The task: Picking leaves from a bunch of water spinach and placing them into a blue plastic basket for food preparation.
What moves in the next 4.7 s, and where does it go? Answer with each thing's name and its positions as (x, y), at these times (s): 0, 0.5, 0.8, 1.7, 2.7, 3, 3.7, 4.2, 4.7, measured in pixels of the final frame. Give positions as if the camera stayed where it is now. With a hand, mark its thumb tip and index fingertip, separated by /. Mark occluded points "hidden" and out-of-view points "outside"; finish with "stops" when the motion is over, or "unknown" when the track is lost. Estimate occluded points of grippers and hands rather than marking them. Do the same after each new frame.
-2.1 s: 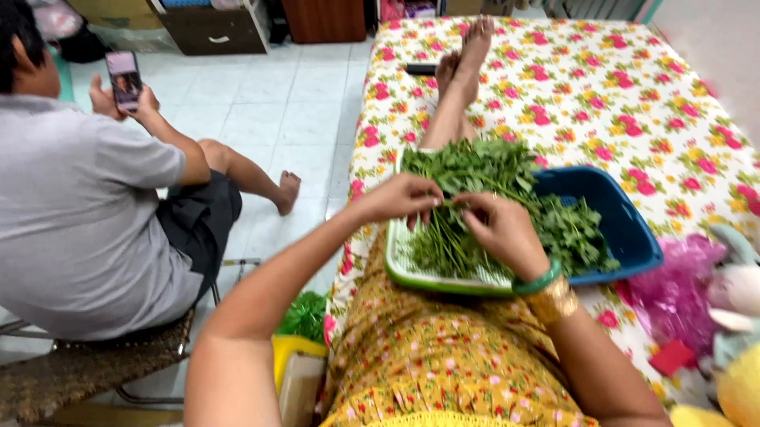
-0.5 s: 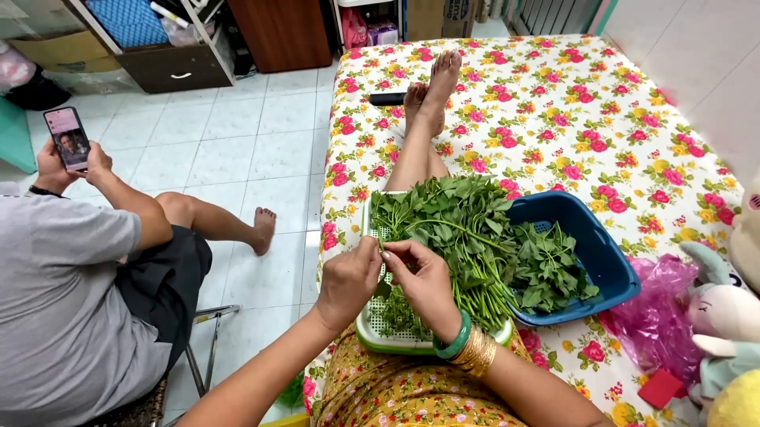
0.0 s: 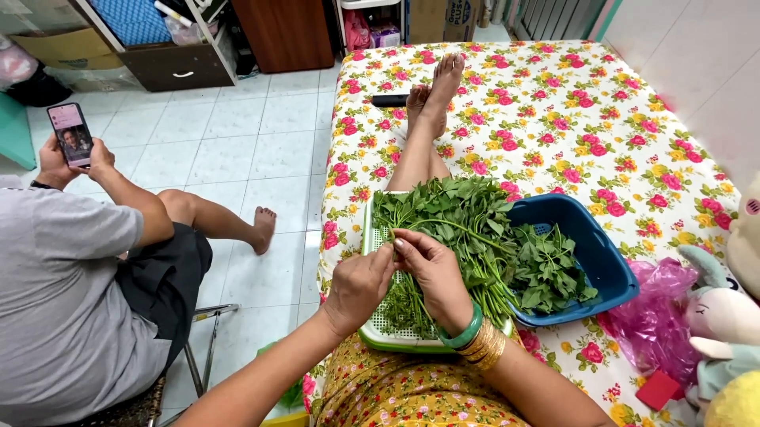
leafy water spinach sprig: (397, 263) (402, 255) (413, 247) (414, 239) (399, 270) (401, 288) (401, 287) (402, 281) (400, 273)
left hand: (394, 258)/(392, 256) (389, 263)/(398, 254) (397, 269)/(403, 263) (382, 294)/(384, 291) (379, 261)/(394, 247) (381, 258)/(390, 245) (388, 256)/(390, 246) (394, 261)/(397, 250) (387, 260)/(396, 246)
right hand: (396, 240)/(391, 229) (404, 234)/(400, 233) (426, 218)/(420, 219) (430, 230)/(423, 225) (404, 260)/(397, 253) (391, 261)/(388, 249) (395, 256)/(395, 240) (398, 253)/(398, 233) (401, 249)/(397, 235)

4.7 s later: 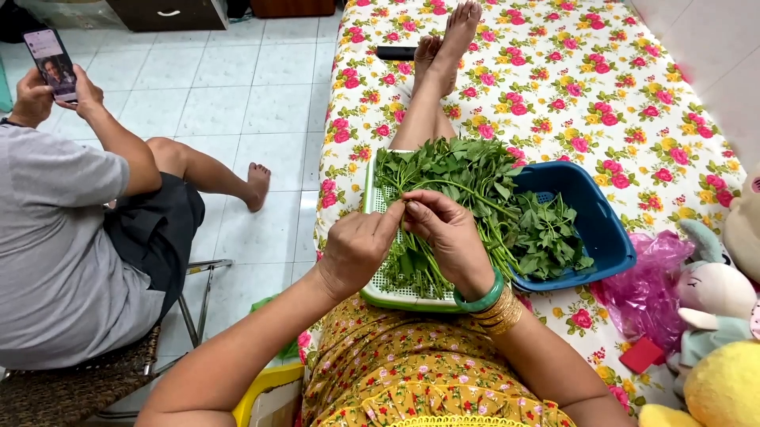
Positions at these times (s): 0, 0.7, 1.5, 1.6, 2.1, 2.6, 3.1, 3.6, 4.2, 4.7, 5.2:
leafy water spinach sprig: (406, 232) (427, 206) (437, 202) (433, 203) (409, 243) (410, 242) (408, 241) (412, 229) (453, 195) (581, 220) hidden
left hand: (392, 219)/(403, 204) (394, 224)/(408, 215) (387, 271)/(391, 271) (394, 271)/(391, 267) (398, 241)/(401, 236) (397, 235)/(393, 240) (401, 226)/(390, 233) (403, 231)/(397, 238) (390, 251)/(396, 244) (418, 246)/(404, 237) (444, 41)/(439, 52)
right hand: (409, 206)/(405, 192) (454, 176)/(451, 167) (482, 170)/(476, 155) (462, 183)/(456, 157) (412, 238)/(401, 200) (410, 234)/(403, 201) (409, 230)/(406, 218) (422, 206)/(414, 195) (501, 173)/(495, 158) (620, 202)/(625, 191) (632, 246)/(633, 238)

